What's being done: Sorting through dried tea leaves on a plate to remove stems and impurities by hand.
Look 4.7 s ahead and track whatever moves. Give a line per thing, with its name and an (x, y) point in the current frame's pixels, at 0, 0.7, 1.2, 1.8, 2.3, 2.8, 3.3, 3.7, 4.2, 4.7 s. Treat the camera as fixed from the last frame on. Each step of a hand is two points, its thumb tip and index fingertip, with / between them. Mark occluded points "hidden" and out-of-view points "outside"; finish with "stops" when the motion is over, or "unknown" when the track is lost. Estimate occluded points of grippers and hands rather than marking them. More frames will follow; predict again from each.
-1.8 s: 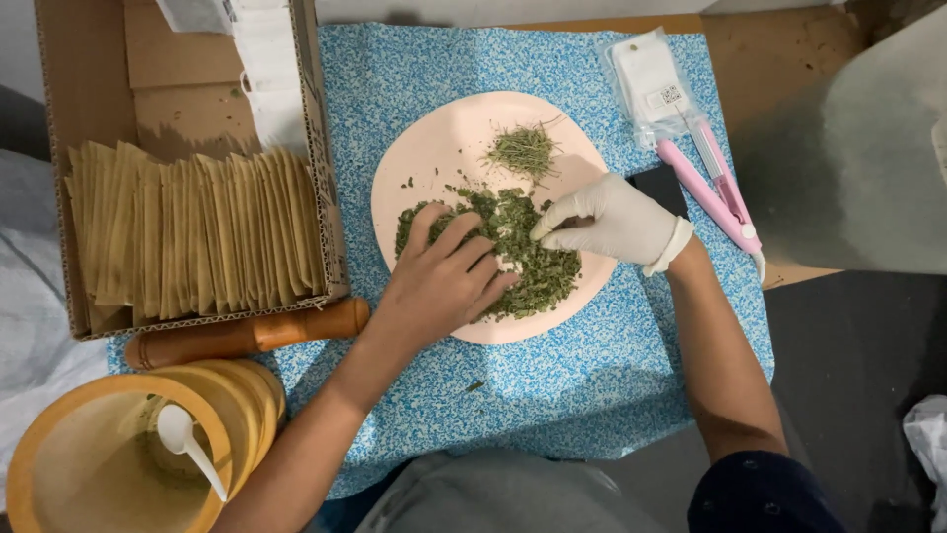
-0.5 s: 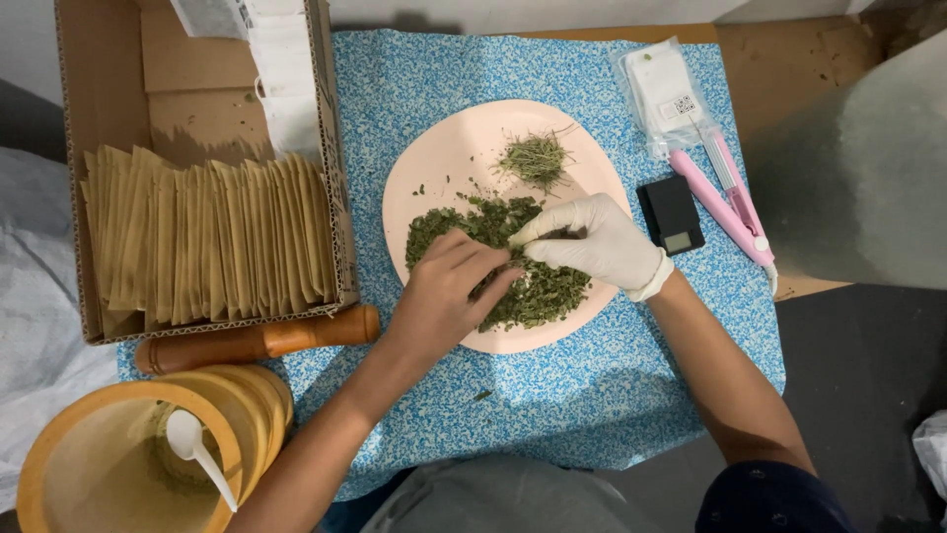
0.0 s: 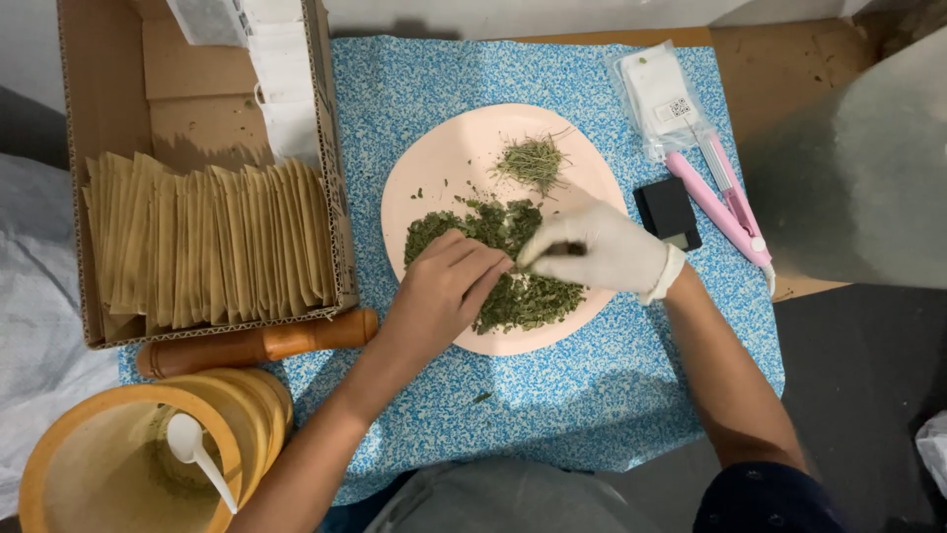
left hand: (507, 265)/(510, 264) (505, 264)/(506, 268) (507, 262)/(506, 250) (520, 277)/(502, 267) (534, 293)/(506, 276) (512, 270)/(509, 263) (512, 271)/(497, 274) (520, 275)/(503, 255) (523, 278)/(511, 244) (504, 290)/(500, 285)
right hand: (530, 261)/(514, 251) (518, 258)/(512, 254) (567, 158)/(566, 146) (546, 224)/(546, 228) (545, 233)/(545, 229) (553, 237)/(539, 220) (553, 223)/(540, 218) (537, 238)/(539, 226) (530, 228)/(534, 224) (548, 266)/(553, 252)

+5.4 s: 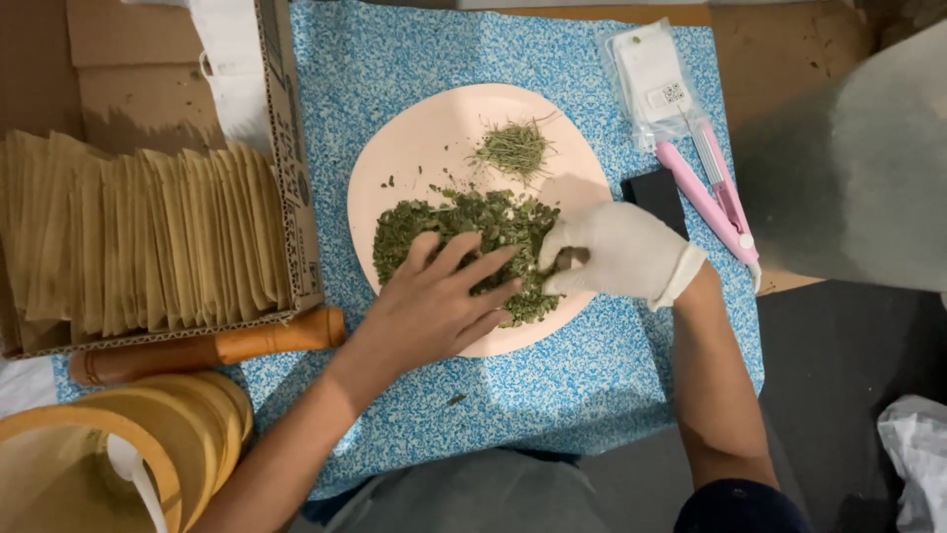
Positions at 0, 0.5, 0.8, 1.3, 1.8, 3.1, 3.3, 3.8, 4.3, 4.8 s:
left hand: (511, 316)/(506, 292) (505, 304)/(501, 280) (511, 303)/(505, 293) (507, 297)/(501, 302) (494, 284)/(490, 287) (487, 264)/(485, 264) (483, 260)/(485, 262) (476, 250)/(476, 252) (481, 253)/(481, 254) (473, 250)/(479, 252)
right hand: (542, 281)/(538, 263) (542, 279)/(531, 264) (528, 288)/(520, 275) (523, 295)/(514, 283) (526, 284)/(514, 255) (543, 161)/(554, 155) (522, 205)/(521, 202) (491, 245)/(493, 231) (486, 247)/(488, 237) (510, 216)/(510, 215)

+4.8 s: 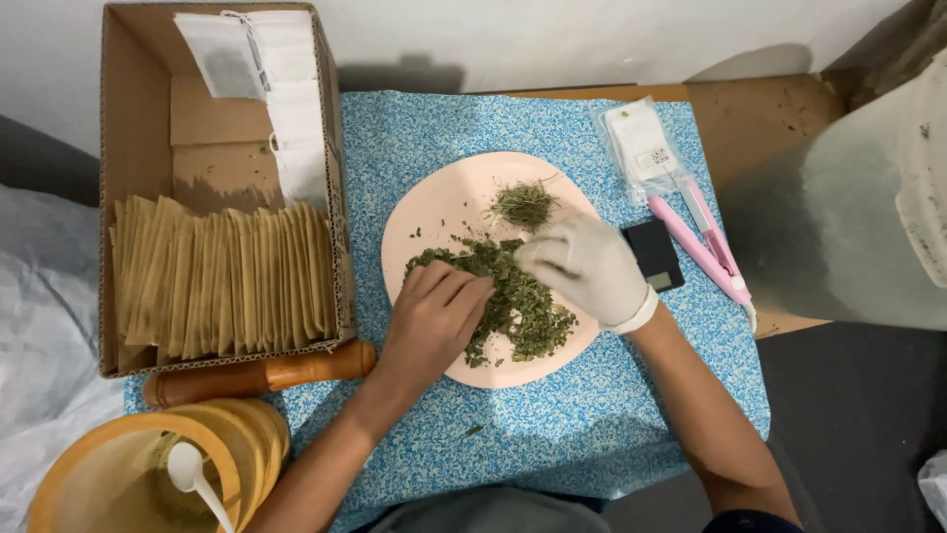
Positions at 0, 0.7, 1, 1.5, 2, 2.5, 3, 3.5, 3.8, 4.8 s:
pile of dried green tea leaves: (494, 296) (497, 296) (495, 294) (494, 293) (490, 294) (490, 296) (481, 294) stops
left hand: (487, 288)/(492, 289) (495, 298)/(500, 289) (506, 311)/(518, 294) (516, 317)/(518, 295) (507, 322)/(508, 309) (488, 307)/(496, 306) (515, 340)/(510, 322) (522, 344)/(519, 331) (526, 342)/(518, 312) (536, 359)/(526, 332)
right hand: (519, 261)/(519, 259) (539, 210)/(547, 195) (549, 273)/(547, 260) (532, 291)/(529, 275) (527, 287)/(520, 262) (538, 275)/(528, 262) (521, 330)/(518, 294) (534, 291)/(527, 277) (552, 292)/(548, 277) (547, 315)/(546, 292)

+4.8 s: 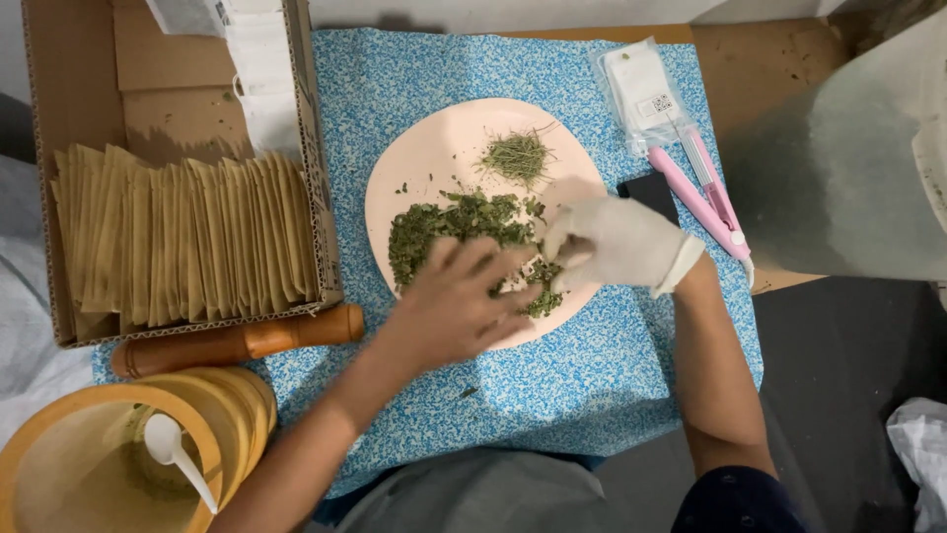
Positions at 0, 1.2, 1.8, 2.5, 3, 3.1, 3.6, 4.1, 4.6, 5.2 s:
left hand: (535, 319)/(523, 292) (521, 301)/(520, 256) (528, 305)/(529, 255) (531, 308)/(520, 259) (537, 304)/(520, 245) (536, 303)/(513, 246) (531, 300)/(512, 240) (447, 231)/(454, 219) (493, 258)/(502, 256) (484, 248)/(490, 256)
right hand: (545, 274)/(543, 250) (543, 240)/(538, 226) (543, 248)/(538, 234) (549, 237)/(537, 221) (551, 243)/(542, 219) (540, 249)/(533, 225) (528, 244)/(539, 237) (507, 238)/(510, 229) (512, 252)/(512, 243) (505, 255)/(500, 233)

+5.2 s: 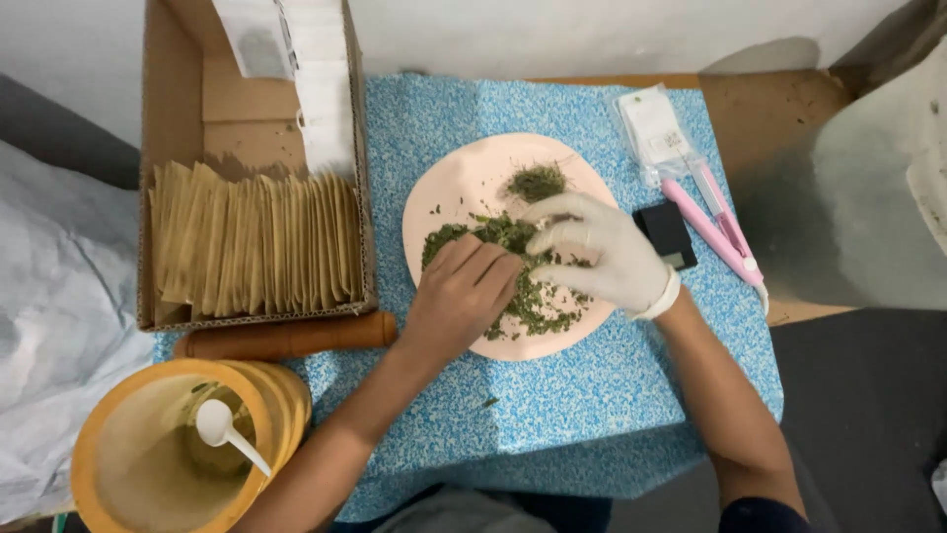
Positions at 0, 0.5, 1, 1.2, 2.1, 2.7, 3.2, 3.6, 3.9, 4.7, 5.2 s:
left hand: (511, 261)/(516, 267) (521, 265)/(518, 265) (478, 261)/(483, 255) (466, 263)/(469, 257) (456, 257)/(455, 255) (450, 265)/(455, 259) (463, 295)/(471, 288) (483, 295)/(482, 293) (474, 293)/(481, 288) (467, 273)/(483, 266) (461, 269)/(475, 258)
right hand: (530, 267)/(526, 247) (522, 262)/(523, 256) (553, 182)/(561, 175) (528, 215)/(522, 199) (522, 272)/(502, 262) (478, 300)/(479, 293) (496, 295)/(499, 290) (507, 287)/(506, 281) (511, 283)/(511, 276) (526, 258)/(523, 258) (564, 196)/(573, 203)

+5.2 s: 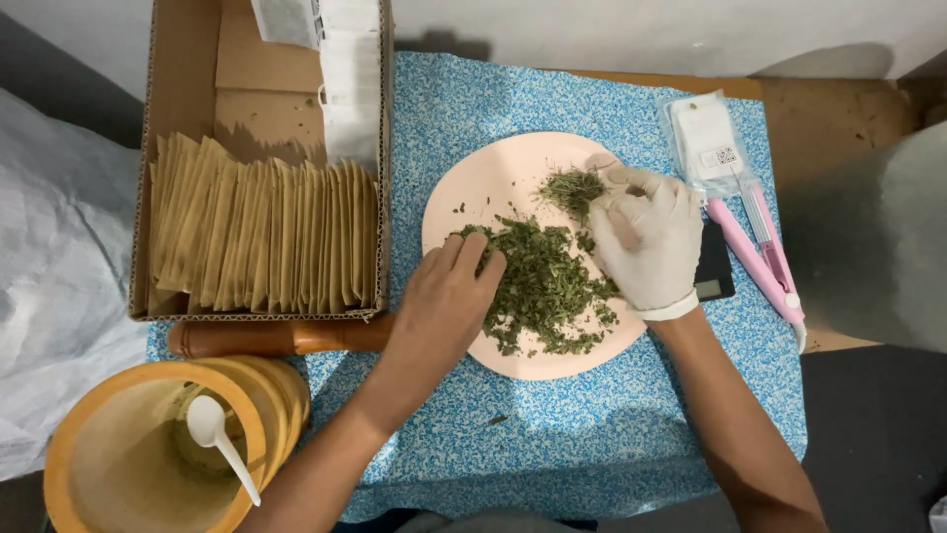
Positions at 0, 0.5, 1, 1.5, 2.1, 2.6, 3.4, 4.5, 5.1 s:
left hand: (478, 275)/(494, 265) (459, 278)/(480, 263) (472, 281)/(487, 277) (471, 274)/(490, 258) (504, 304)/(503, 270) (463, 273)/(477, 256) (488, 301)/(495, 294) (504, 299)/(489, 303) (518, 300)/(502, 302)
right hand: (598, 206)/(608, 215) (525, 288)/(523, 273) (506, 291)/(507, 271) (539, 272)/(533, 263) (516, 294)/(516, 275) (523, 286)/(517, 273) (511, 317)/(517, 310) (528, 295)/(531, 290) (526, 300)/(526, 293)

